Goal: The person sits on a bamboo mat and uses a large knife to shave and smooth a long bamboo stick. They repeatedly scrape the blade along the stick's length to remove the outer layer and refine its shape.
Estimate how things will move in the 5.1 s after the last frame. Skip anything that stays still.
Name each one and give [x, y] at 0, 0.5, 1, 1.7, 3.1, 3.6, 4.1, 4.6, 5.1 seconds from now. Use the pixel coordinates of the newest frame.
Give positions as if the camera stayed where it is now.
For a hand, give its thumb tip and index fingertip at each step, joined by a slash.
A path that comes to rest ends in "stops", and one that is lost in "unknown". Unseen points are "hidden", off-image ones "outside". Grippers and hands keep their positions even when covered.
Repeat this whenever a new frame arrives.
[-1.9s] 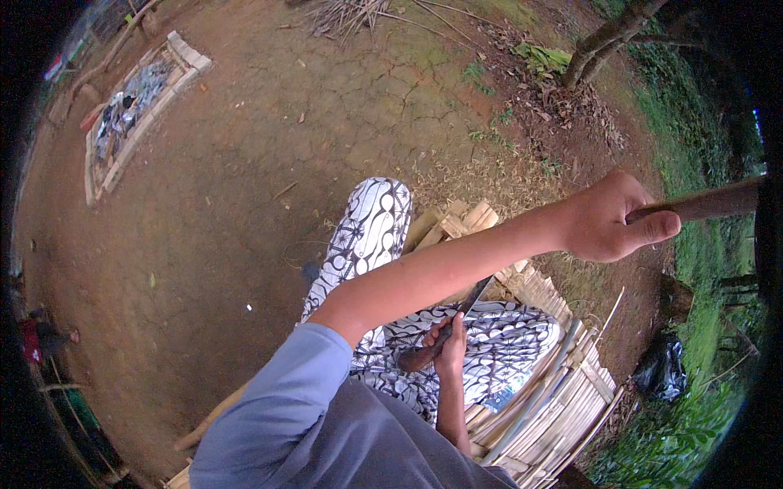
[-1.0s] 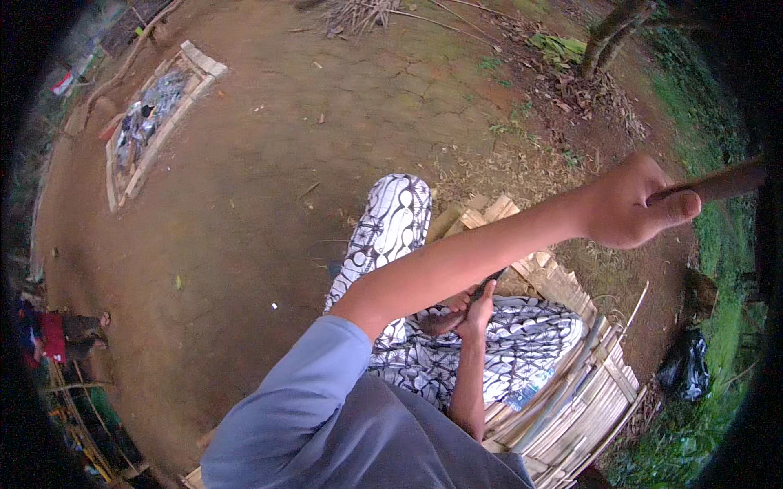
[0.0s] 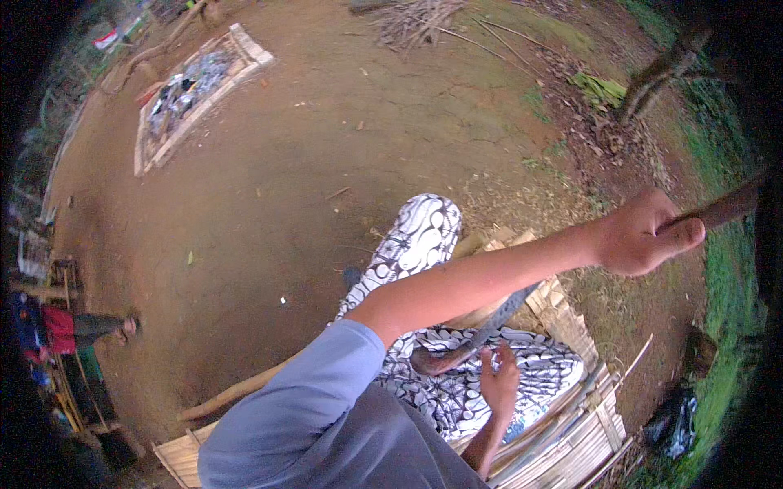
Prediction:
long bamboo stick: [695, 218] [690, 229] [707, 267] [616, 128] [390, 139] [584, 187] [531, 163] [446, 117] [441, 123]
large knife with wooden handle: [482, 333] [482, 333] [482, 333] [489, 326] [486, 327] [500, 316] stops
left hand: [700, 237]/[673, 254] [695, 250]/[649, 261] [709, 277]/[663, 284] [615, 140]/[594, 192] [414, 116]/[431, 174] [613, 190]/[574, 232] [567, 161]/[551, 205] [483, 119]/[494, 170] [479, 125]/[494, 176]
right hand: [488, 352]/[505, 342] [699, 374]/[745, 229] [427, 349]/[452, 301] [444, 343]/[491, 328] [455, 346]/[485, 326] [407, 338]/[412, 310] [406, 331]/[409, 312] [391, 325]/[384, 307] [393, 328]/[388, 315]

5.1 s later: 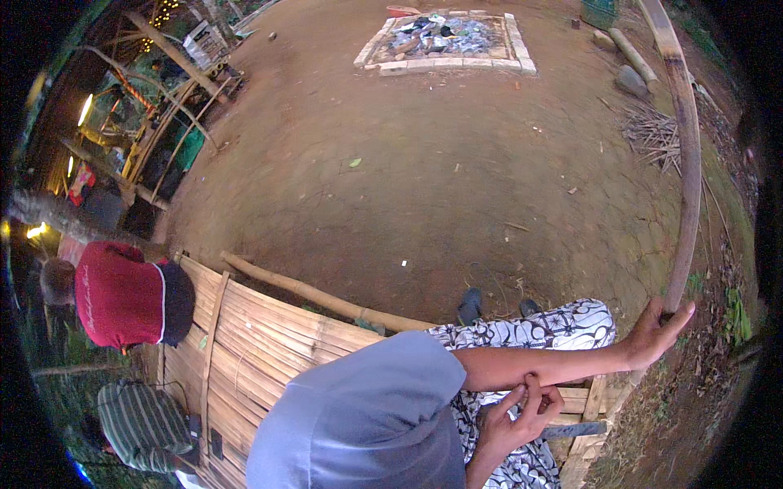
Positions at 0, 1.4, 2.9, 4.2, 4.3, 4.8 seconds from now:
long bamboo stick: [677, 284] [615, 298] [583, 298] [583, 308] [583, 307] [574, 299]
large knife with wooden handle: [553, 432] [536, 430] [532, 425] [540, 403] [543, 415] [519, 402]
left hand: [694, 310]/[669, 346] [617, 192]/[601, 232] [578, 210]/[570, 263] [590, 216]/[571, 270] [592, 219]/[569, 271] [581, 211]/[564, 261]
right hand: [524, 386]/[534, 375] [514, 422]/[520, 442] [493, 453]/[500, 459] [493, 442]/[500, 443] [497, 444]/[501, 445] [487, 439]/[490, 441]

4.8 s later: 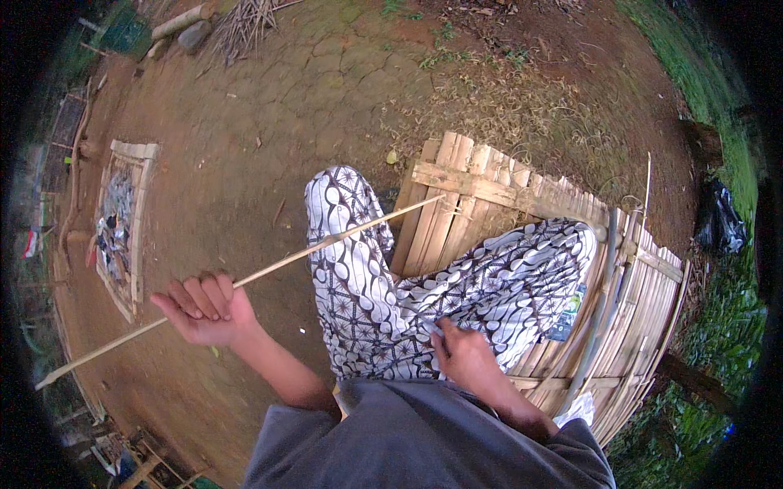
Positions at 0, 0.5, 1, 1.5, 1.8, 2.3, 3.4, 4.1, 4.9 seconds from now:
long bamboo stick: [245, 281] [254, 290] [256, 288] [260, 289] [263, 293] [256, 286] [251, 281] [251, 278] [246, 286]
large knife with wooden handle: [401, 298] [409, 277] [399, 286] [403, 275] [451, 243] [445, 250] [424, 290] [472, 273] [470, 243]
left hand: [151, 297]/[191, 317] [148, 320]/[201, 335] [147, 318]/[198, 336] [145, 327]/[201, 342] [145, 334]/[204, 345] [142, 310]/[191, 325] [146, 295]/[189, 311] [148, 292]/[182, 303] [151, 299]/[188, 307]
right hand: [442, 335]/[448, 329] [445, 333]/[453, 324] [432, 339]/[440, 313] [441, 329]/[445, 315] [463, 299]/[471, 300] [453, 298]/[460, 299] [460, 315]/[468, 317] [467, 308]/[477, 318] [485, 296]/[491, 306]

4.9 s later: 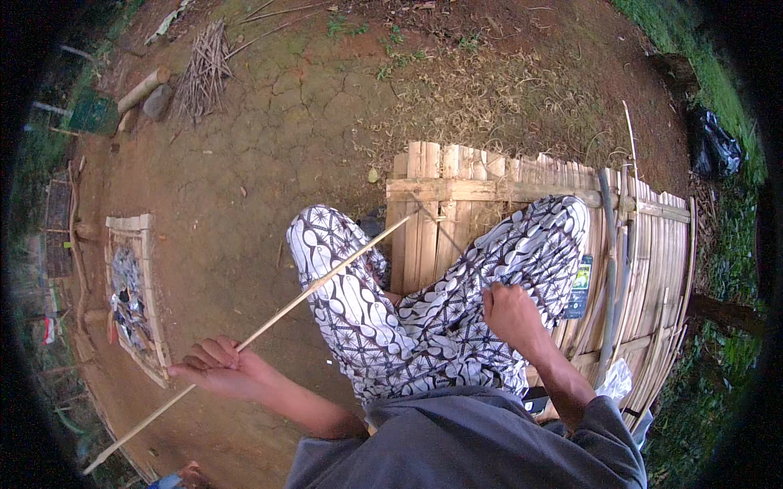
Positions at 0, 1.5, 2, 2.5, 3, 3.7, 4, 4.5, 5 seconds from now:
long bamboo stick: [250, 340] [247, 335] [249, 333] [252, 357] [256, 357] [187, 385] [193, 378] [259, 338] [258, 340]
large knife with wooden handle: [459, 248] [411, 289] [461, 249] [439, 297] [426, 295] [469, 260] [476, 268] [464, 251] [457, 249]
left hand: [168, 368]/[202, 369] [170, 361]/[205, 367] [171, 358]/[204, 363] [165, 383]/[204, 391] [175, 386]/[207, 387] [180, 366]/[219, 363] [178, 367]/[212, 366] [174, 370]/[206, 371] [176, 369]/[209, 372]
right hand: [486, 297]/[494, 305] [457, 310]/[469, 313] [483, 305]/[491, 313] [470, 323]/[483, 329] [462, 329]/[470, 333] [494, 301]/[508, 309] [492, 314]/[503, 321] [491, 303]/[499, 312] [487, 296]/[496, 306]

